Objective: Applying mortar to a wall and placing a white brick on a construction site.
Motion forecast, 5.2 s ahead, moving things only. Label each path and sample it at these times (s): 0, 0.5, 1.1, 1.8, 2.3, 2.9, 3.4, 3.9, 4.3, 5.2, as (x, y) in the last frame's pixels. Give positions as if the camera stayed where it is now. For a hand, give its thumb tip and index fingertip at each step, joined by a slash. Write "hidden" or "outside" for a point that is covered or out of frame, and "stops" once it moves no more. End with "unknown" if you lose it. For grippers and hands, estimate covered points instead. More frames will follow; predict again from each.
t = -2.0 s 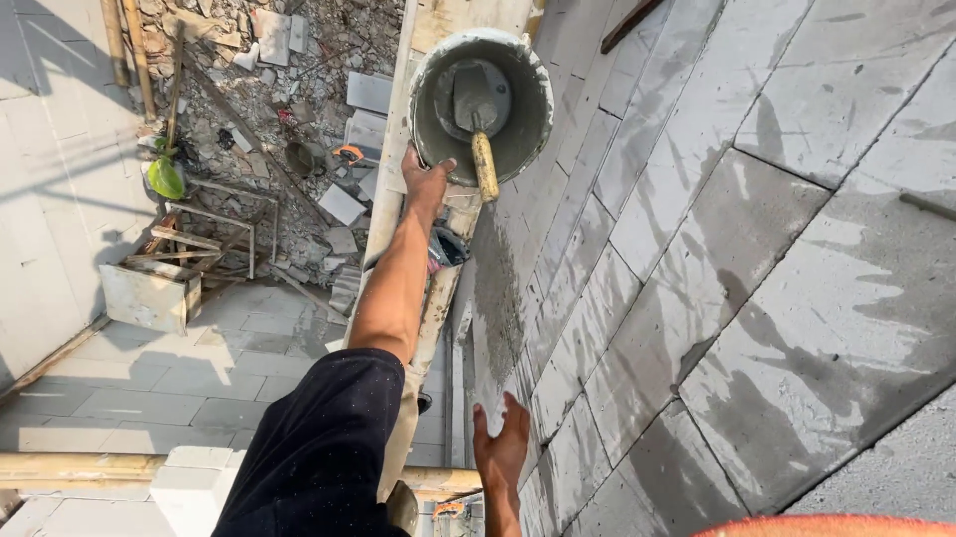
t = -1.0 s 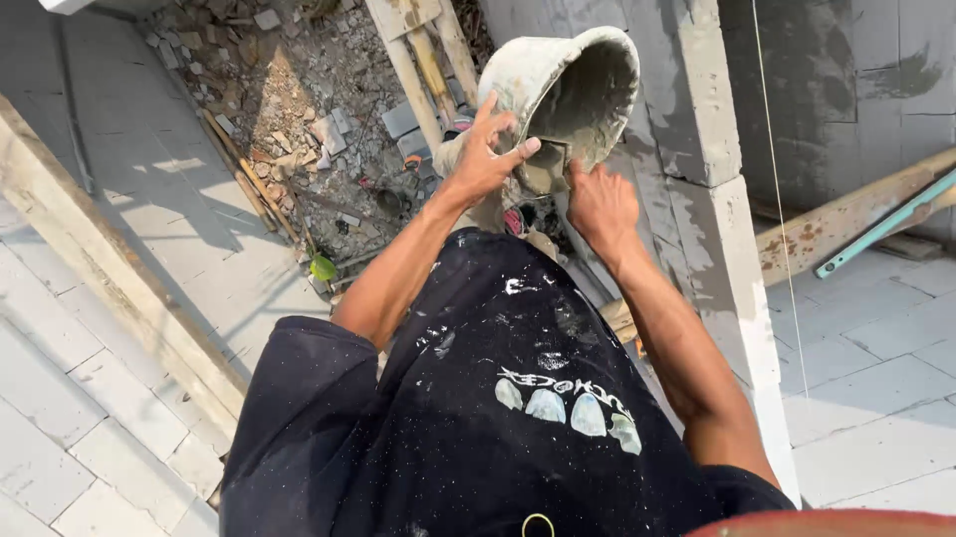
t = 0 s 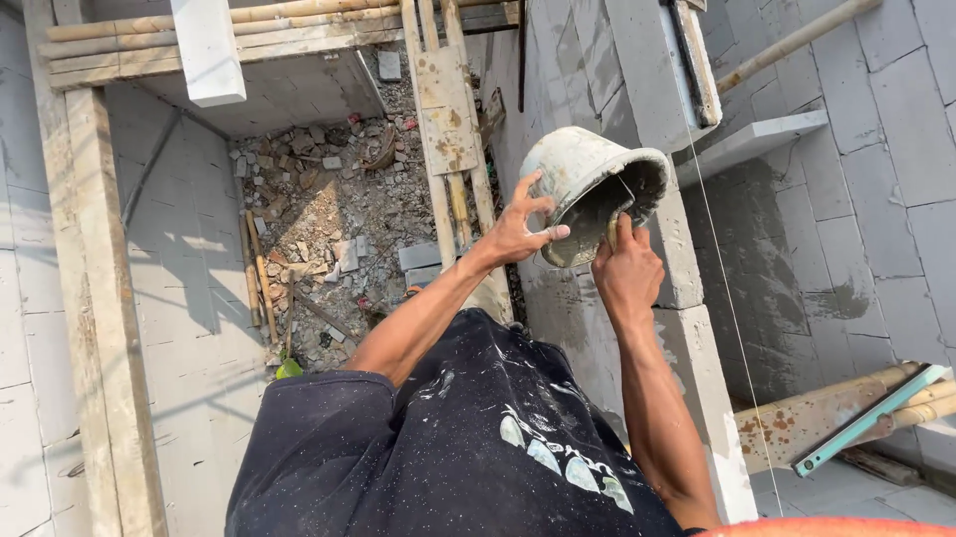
mortar bucket: (595, 191) (600, 211) (633, 209) (691, 226) (692, 222) (693, 194) (669, 170) (679, 202) (695, 210) (621, 210)
wooden-handled trowel: (618, 209) (579, 256) (614, 249) (664, 261) (667, 272) (691, 251) (739, 222) (631, 272) (670, 262) (612, 258)
left hand: (568, 227)/(553, 212) (564, 248)/(553, 230) (583, 245)/(571, 231) (618, 268)/(606, 256) (619, 267)/(611, 253) (613, 244)/(616, 231) (615, 215)/(615, 203) (620, 236)/(611, 228) (626, 246)/(628, 234) (583, 191)/(577, 197)
right hand: (595, 252)/(607, 225) (602, 278)/(608, 243) (604, 274)/(620, 249) (641, 301)/(660, 282) (647, 293)/(665, 281) (668, 264)/(682, 254) (694, 267)/(717, 247) (637, 272)/(634, 269) (654, 283)/(670, 269) (619, 274)/(612, 270)

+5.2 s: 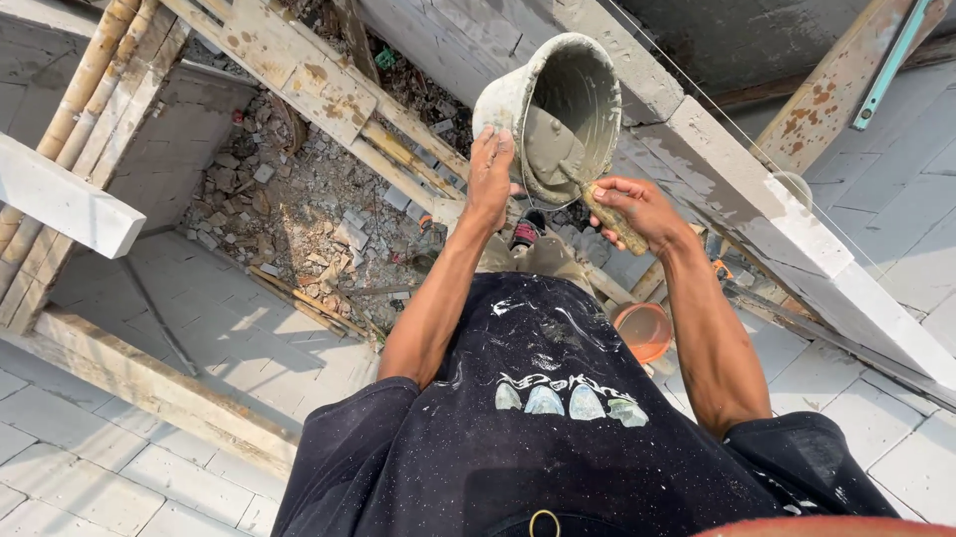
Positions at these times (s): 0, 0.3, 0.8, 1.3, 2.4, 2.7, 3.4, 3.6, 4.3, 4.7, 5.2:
mortar bucket: (553, 116) (535, 118) (481, 197) (525, 252) (676, 210) (662, 212) (650, 236) (615, 249) (565, 243) (631, 229) (692, 236)
wooden-handled trowel: (580, 182) (576, 182) (613, 28) (681, 102) (691, 196) (681, 262) (746, 154) (760, 152) (725, 134) (690, 235) (678, 267)
left hand: (504, 137)/(501, 130) (490, 126)/(494, 130) (444, 212)/(436, 212) (485, 273)/(490, 267) (660, 255)/(646, 249) (646, 242)/(629, 226) (613, 251)/(609, 258) (580, 272)/(577, 277) (541, 272)/(533, 265) (618, 252)/(602, 250) (680, 278)/(664, 263)
right hand: (597, 196)/(587, 191) (611, 186)/(596, 189) (611, 61)/(613, 46) (684, 134)/(694, 111) (678, 241)/(682, 212) (689, 266)/(674, 257) (746, 182)/(737, 174) (759, 182)/(757, 165) (725, 161)/(733, 140) (711, 264)/(712, 241) (684, 281)/(691, 264)

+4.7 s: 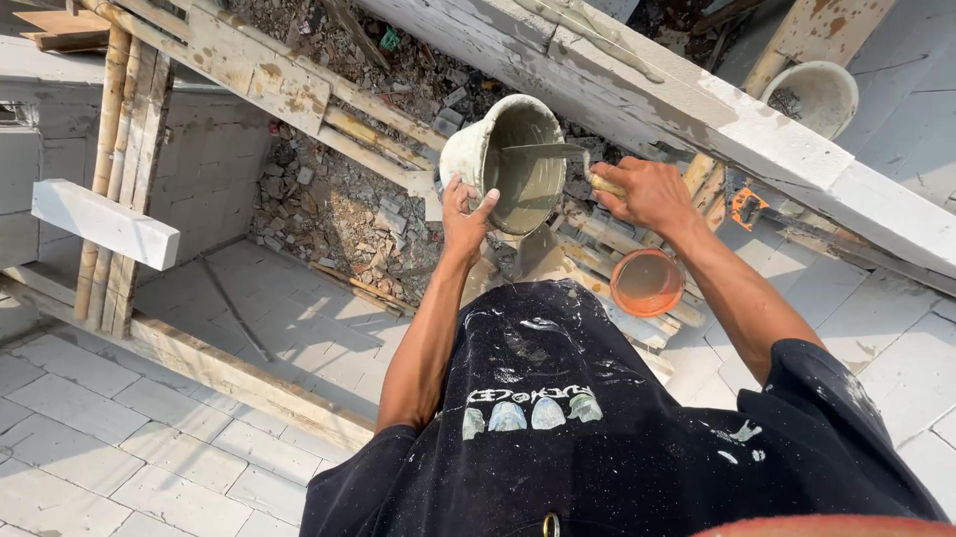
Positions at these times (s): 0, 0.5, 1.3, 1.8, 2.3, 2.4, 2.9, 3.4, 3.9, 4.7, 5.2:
mortar bucket: (506, 166) (565, 161) (530, 196) (557, 174) (528, 137) (512, 150) (500, 136) (475, 132) (326, 138) (211, 136) (221, 114)
wooden-handled trowel: (571, 161) (580, 201) (727, 110) (571, 195) (554, 146) (526, 188) (539, 144) (505, 192) (400, 19) outside outside
left hand: (493, 193)/(480, 194) (559, 213)/(543, 198) (505, 223)/(491, 225) (534, 204)/(511, 193) (508, 194)/(500, 174) (500, 191)/(492, 171) (487, 208)/(474, 204) (415, 163)/(425, 148) (267, 171)/(292, 176) (133, 159)/(161, 167) (140, 129)/(170, 142)
right hand: (601, 191)/(600, 164) (587, 217)/(596, 195) (718, 153)/(731, 133) (587, 222)/(583, 199) (565, 198)/(562, 155) (552, 205)/(546, 166) (538, 173)/(543, 148) (526, 210)/(514, 211) (394, 61)/(389, 42) outside outside

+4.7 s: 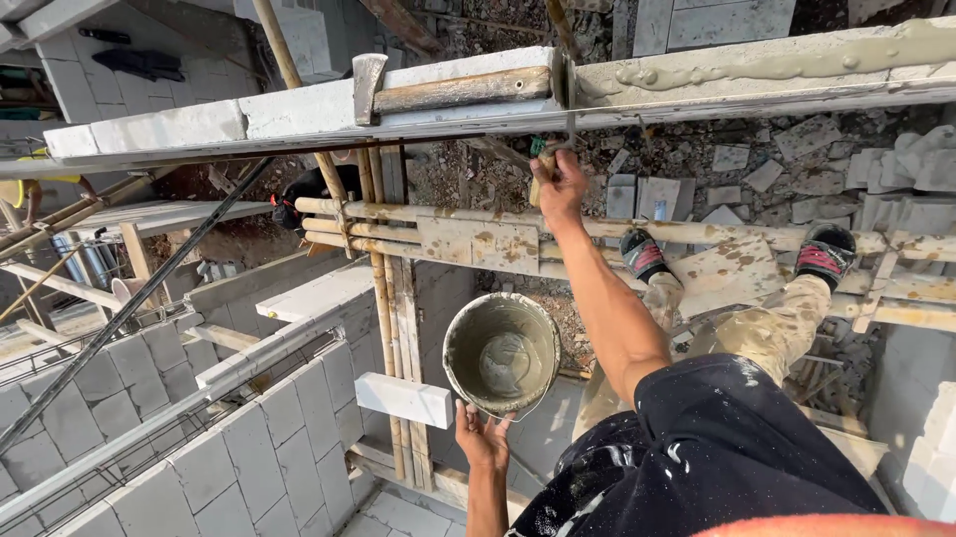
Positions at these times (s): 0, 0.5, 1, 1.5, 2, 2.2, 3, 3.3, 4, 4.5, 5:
mortar bucket: (502, 354) (507, 334) (504, 331) (510, 332) (525, 315) (531, 309) (576, 320) (601, 315) (757, 233) (669, 284) (605, 334)
wooden-handled trowel: (526, 164) (546, 143) (541, 180) (549, 167) (623, 225) (639, 173) (627, 110) (657, 184) (808, 293) (733, 155) (698, 135)
left hand: (457, 405)/(476, 401) (457, 379)/(479, 378) (459, 374)/(477, 377) (464, 373)/(484, 378) (477, 357)/(493, 353) (490, 355)/(506, 351) (554, 373)/(566, 359) (571, 369)/(583, 351) (749, 307)/(734, 313) (657, 339)/(664, 353) (593, 373)/(601, 378)
right hand: (537, 167)/(545, 151) (518, 181)/(531, 167) (511, 215)/(526, 202) (511, 178)/(518, 178) (608, 235)/(622, 222) (640, 192)/(650, 174) (633, 155)/(643, 132) (663, 217)/(667, 194) (813, 297)/(812, 301) (742, 197)/(734, 188) (694, 140)/(699, 162)

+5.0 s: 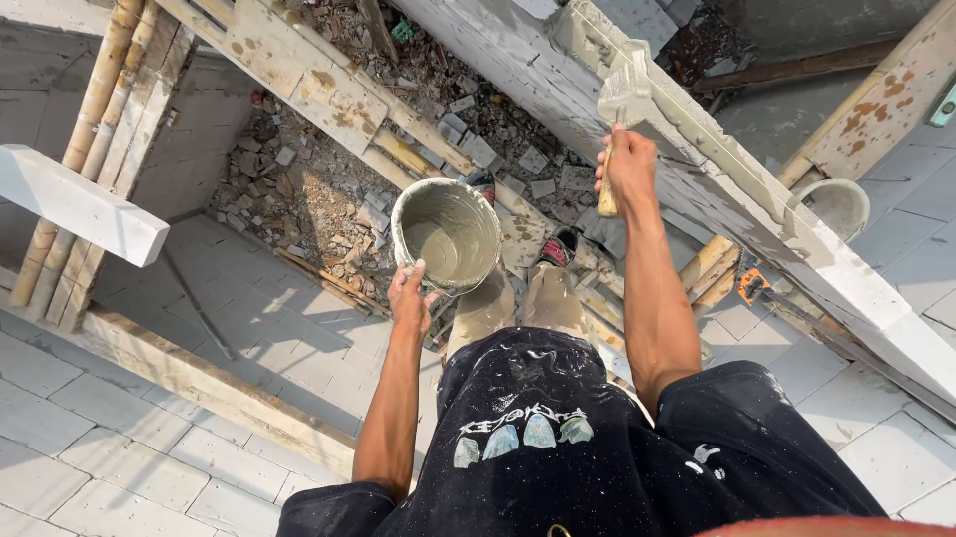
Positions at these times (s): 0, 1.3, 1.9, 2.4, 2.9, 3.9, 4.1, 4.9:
mortar bucket: (447, 236) (422, 200) (446, 182) (475, 194) (500, 207) (548, 272) (556, 273) (624, 270)
wooden-handled trowel: (618, 122) (644, 137) (589, 153) (601, 149) (717, 192) (643, 171) (709, 208) (752, 265)
left hand: (420, 263)/(423, 271) (398, 232)/(391, 226) (416, 212)/(412, 221) (440, 222)/(436, 219) (467, 240)/(465, 246) (523, 303)/(518, 303) (531, 307)/(526, 307) (592, 293)/(583, 298)
right hand: (615, 124)/(604, 142) (630, 163)/(647, 173) (589, 157)/(576, 174) (597, 155)/(580, 172) (696, 208)/(700, 225) (637, 187)/(631, 208) (700, 218)/(682, 234) (752, 273)/(726, 276)

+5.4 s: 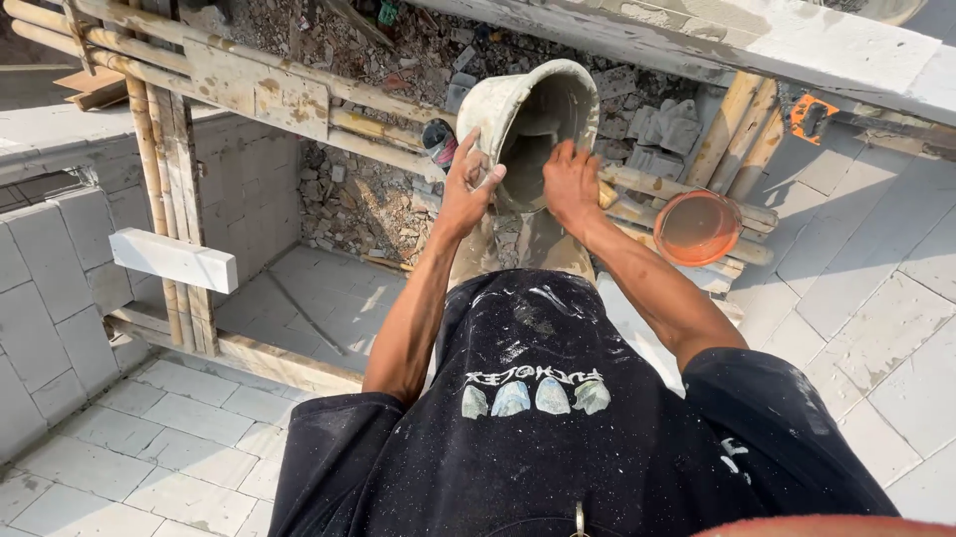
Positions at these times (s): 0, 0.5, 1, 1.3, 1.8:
mortar bucket: (529, 131) (541, 117) (533, 127) (516, 157) (556, 161)
wooden-handled trowel: (565, 152) (590, 125) (601, 154) (691, 27) (585, 163)
left hand: (501, 174)/(488, 179) (515, 166)/(501, 165) (493, 154)/(488, 150) (479, 180)/(477, 182) (524, 175)/(514, 174)
right hand: (561, 172)/(563, 153) (565, 167)/(574, 144) (612, 159)/(602, 168) (692, 67)/(711, 57) (595, 195)/(606, 183)

